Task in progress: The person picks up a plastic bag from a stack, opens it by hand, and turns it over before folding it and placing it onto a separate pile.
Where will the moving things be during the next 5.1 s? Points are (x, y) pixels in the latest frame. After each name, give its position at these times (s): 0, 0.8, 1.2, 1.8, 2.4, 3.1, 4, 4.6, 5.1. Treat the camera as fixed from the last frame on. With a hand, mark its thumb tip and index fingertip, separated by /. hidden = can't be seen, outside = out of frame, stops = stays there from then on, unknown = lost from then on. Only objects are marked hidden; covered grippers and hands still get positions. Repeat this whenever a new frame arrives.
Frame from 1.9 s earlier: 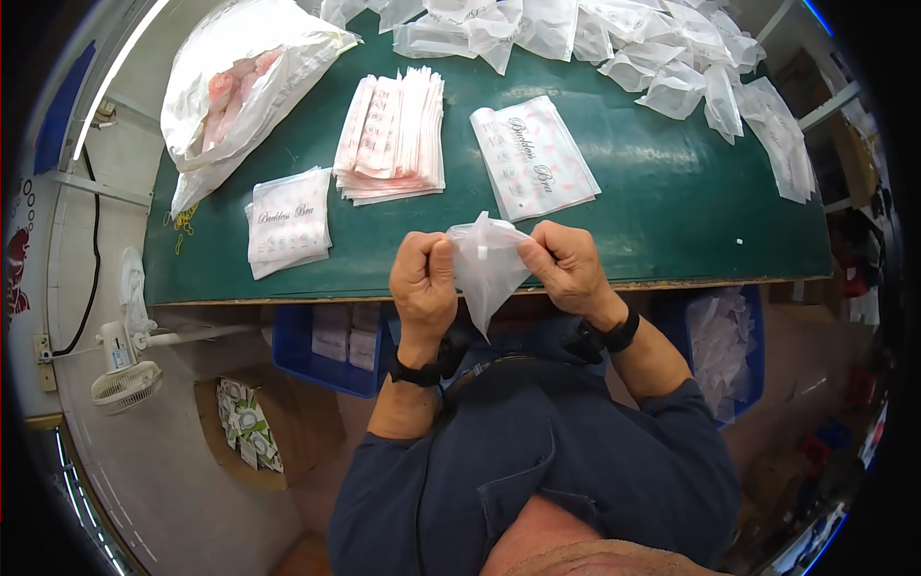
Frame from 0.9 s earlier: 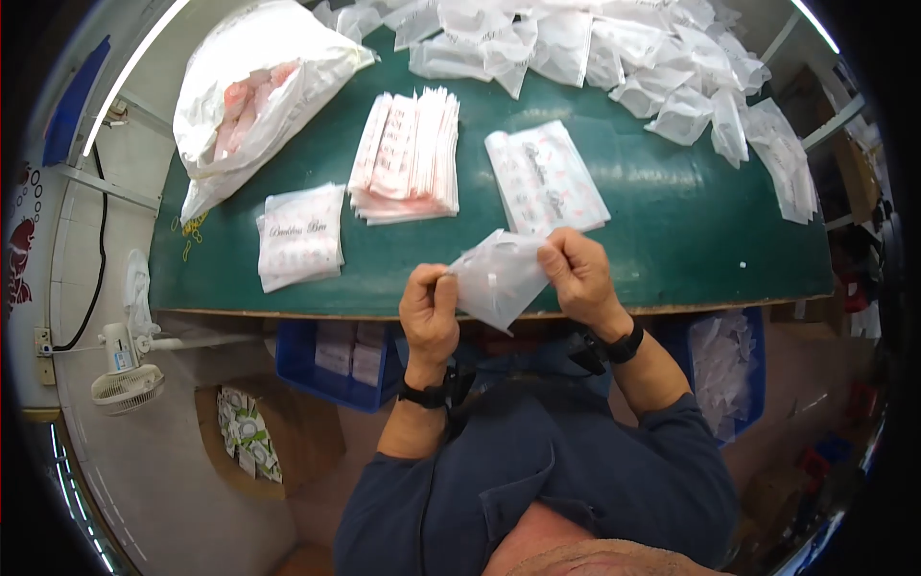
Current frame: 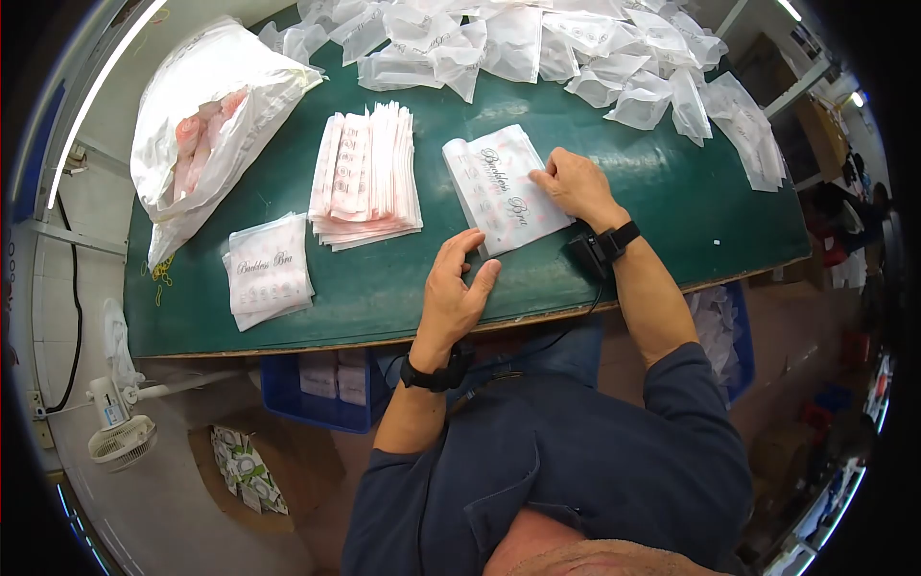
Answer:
frosted zip bag with script print: (508, 189) (505, 217) (497, 253) (502, 262) (471, 294) (483, 319) (492, 327) (489, 336) (477, 271)
left hand: (496, 264)/(480, 233) (477, 239)/(482, 227) (473, 246)/(476, 235) (486, 259)/(481, 251) (471, 284)/(469, 269) (466, 295)/(467, 298) (469, 308)/(471, 300) (475, 321)/(476, 319) (456, 286)/(457, 274)
right hand: (530, 182)/(556, 179) (526, 199)/(521, 202) (508, 242)/(505, 240) (494, 264)/(503, 246) (493, 284)/(506, 285) (495, 303)/(506, 313) (506, 312)/(526, 306) (504, 313)/(531, 314) (507, 281)/(511, 287)

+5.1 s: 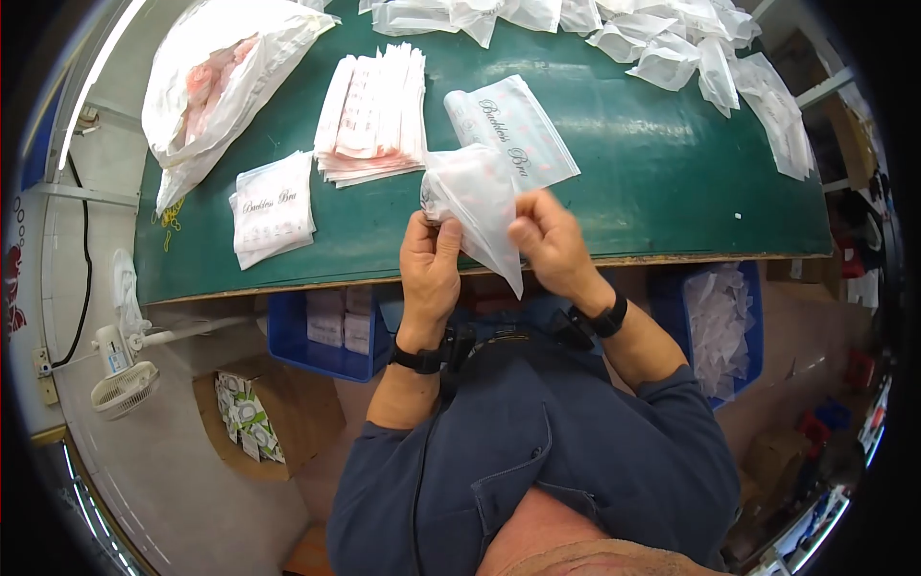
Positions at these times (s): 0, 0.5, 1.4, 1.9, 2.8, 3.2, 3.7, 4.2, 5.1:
frosted zip bag with script print: (475, 202) (483, 189) (508, 178) (498, 175) (435, 190) (452, 201) (460, 234) (509, 242) (478, 250)
left hand: (453, 218)/(457, 208) (435, 223)/(451, 232) (439, 214)/(462, 221) (447, 219)/(460, 224) (410, 234)/(419, 241) (417, 237)/(429, 243) (410, 197)/(428, 185) (419, 233)/(424, 221) (416, 227)/(434, 226)
right hand: (508, 216)/(513, 225) (518, 212)/(519, 219) (508, 205)/(501, 229) (535, 181)/(524, 200) (516, 225)/(500, 207) (490, 232)/(498, 243) (533, 277)/(546, 263) (542, 187)/(547, 177) (510, 178)/(510, 187)

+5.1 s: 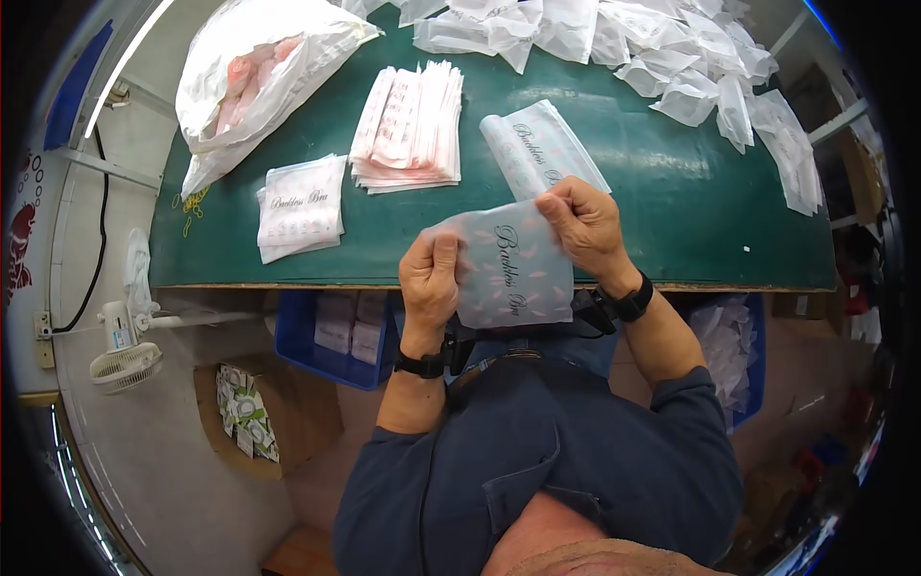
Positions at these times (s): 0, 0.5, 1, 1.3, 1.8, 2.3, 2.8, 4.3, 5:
frosted zip bag with script print: (507, 264) (394, 227) (294, 208) (291, 209) (281, 215) (290, 218) (282, 214) (289, 209) (285, 203)
left hand: (450, 237)/(466, 238) (311, 237)/(322, 239) (243, 233)/(250, 237) (252, 236)/(238, 235) (281, 253)/(246, 236) (290, 254)/(250, 221) (261, 230)/(244, 214) (272, 229)/(250, 215) (247, 224)/(230, 214)
right hand: (542, 199)/(541, 207) (483, 217)/(483, 218) (326, 227)/(338, 201) (315, 225)/(331, 198) (282, 194)/(281, 161) (275, 206)/(264, 192) (301, 217)/(304, 181) (318, 226)/(331, 192) (384, 197)/(391, 167)

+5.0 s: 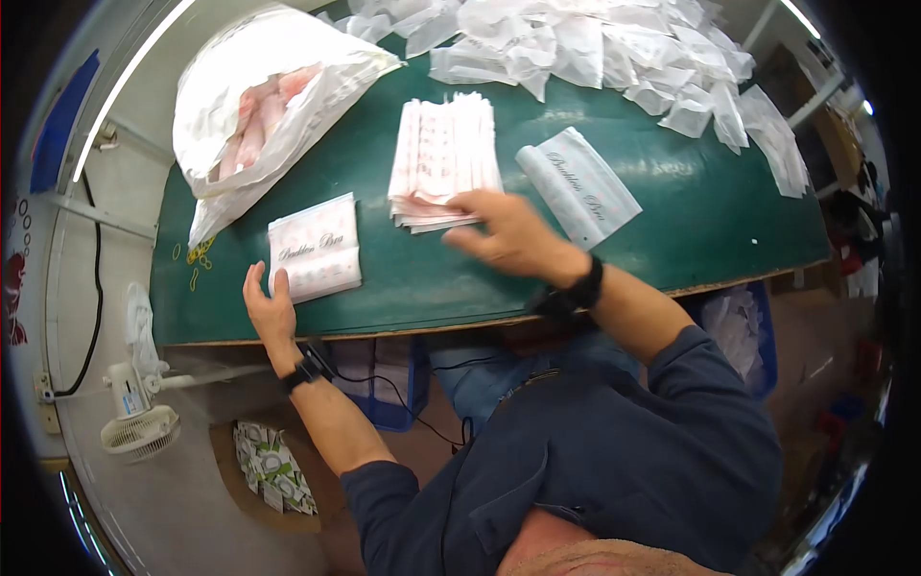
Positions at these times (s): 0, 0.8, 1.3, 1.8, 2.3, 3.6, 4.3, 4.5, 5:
frosted zip bag with script print: (580, 186) (572, 210) (572, 241) (573, 256) (579, 252) (572, 289) (570, 318) stops
left hand: (275, 274)/(253, 263) (573, 199)/(567, 188) (576, 230)/(572, 224) (581, 245)/(577, 232) (590, 251)/(551, 226) (597, 279)/(599, 274) (579, 283)/(594, 277) (576, 278)/(588, 272) (569, 289)/(567, 284)
right hand: (454, 236)/(454, 205) (618, 209)/(618, 215) (601, 231)/(595, 234) (600, 247)/(591, 244) (609, 245)/(609, 247) (612, 271)/(619, 272) (606, 296)/(617, 293) stops

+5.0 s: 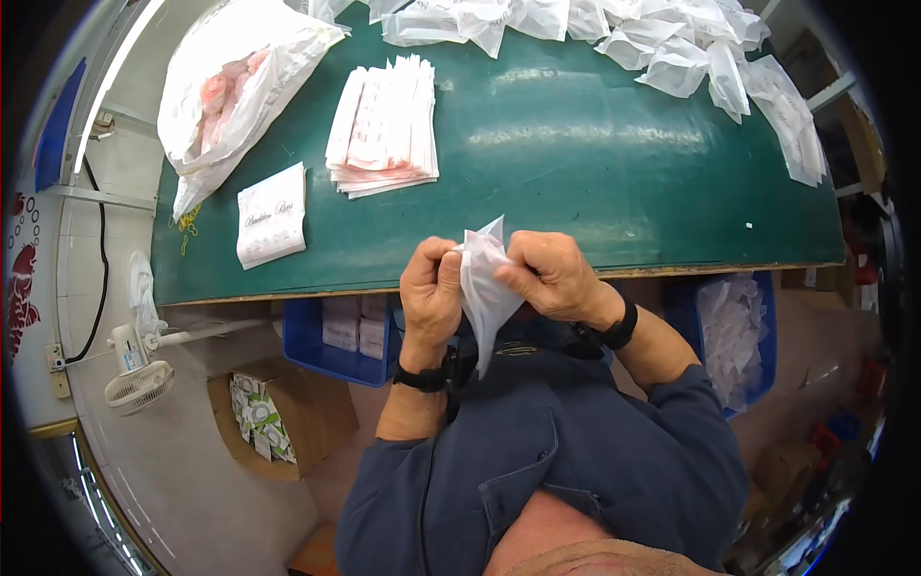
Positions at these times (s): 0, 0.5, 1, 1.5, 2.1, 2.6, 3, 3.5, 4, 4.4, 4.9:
frosted zip bag with script print: (488, 285) (485, 266) (495, 276) (497, 267) (469, 224) (489, 195) (510, 185) (509, 196) (490, 204) (480, 218) (507, 181)
left hand: (466, 261)/(467, 254) (465, 260)/(463, 252) (469, 265)/(465, 260) (459, 247)/(464, 248) (468, 237)/(481, 227) (459, 237)/(476, 242) (466, 227)/(484, 236) (470, 226)/(493, 219) (460, 225)/(489, 223) (432, 224)/(461, 221) (458, 222)/(486, 229)
right hand: (504, 271)/(528, 268) (507, 262)/(533, 261) (515, 279)/(544, 276) (522, 249)/(544, 257) (493, 255)/(502, 257) (502, 235)/(504, 243) (513, 229)/(508, 236) (505, 251)/(503, 254) (501, 244)/(503, 249) (517, 250)/(523, 259) (547, 213)/(534, 219)

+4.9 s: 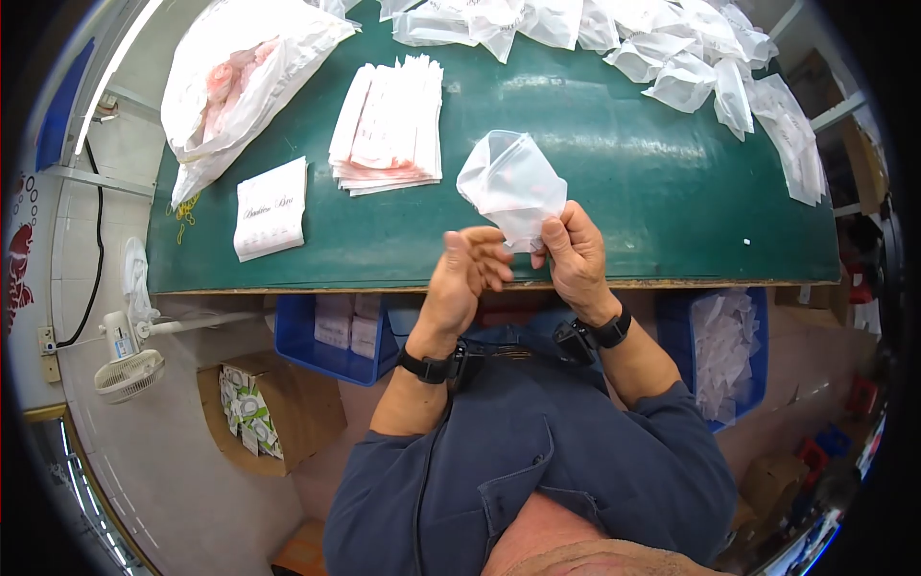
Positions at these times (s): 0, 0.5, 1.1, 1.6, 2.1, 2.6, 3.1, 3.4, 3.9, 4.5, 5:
frosted zip bag with script print: (512, 187) (501, 185) (513, 197) (497, 238) (497, 239) (528, 245) (522, 241) (493, 213) (478, 205) (259, 250) (265, 203)
left hand: (461, 226)/(488, 234) (484, 234)/(478, 225) (434, 230)/(451, 215) (429, 208)/(455, 196) (416, 240)/(424, 230) (483, 260)/(482, 250) (459, 240)/(462, 235) (431, 234)/(438, 240) (368, 256)/(380, 246) (215, 247)/(216, 241) (240, 229)/(234, 229)
right hand: (551, 221)/(537, 226) (571, 239)/(557, 242) (581, 244)/(573, 264) (572, 286)/(561, 294) (541, 181)/(543, 193) (561, 134)/(575, 124) (554, 151)/(559, 166) (540, 177)/(545, 187) (539, 188)/(541, 189) (404, 269)/(389, 257) (413, 263)/(406, 251)

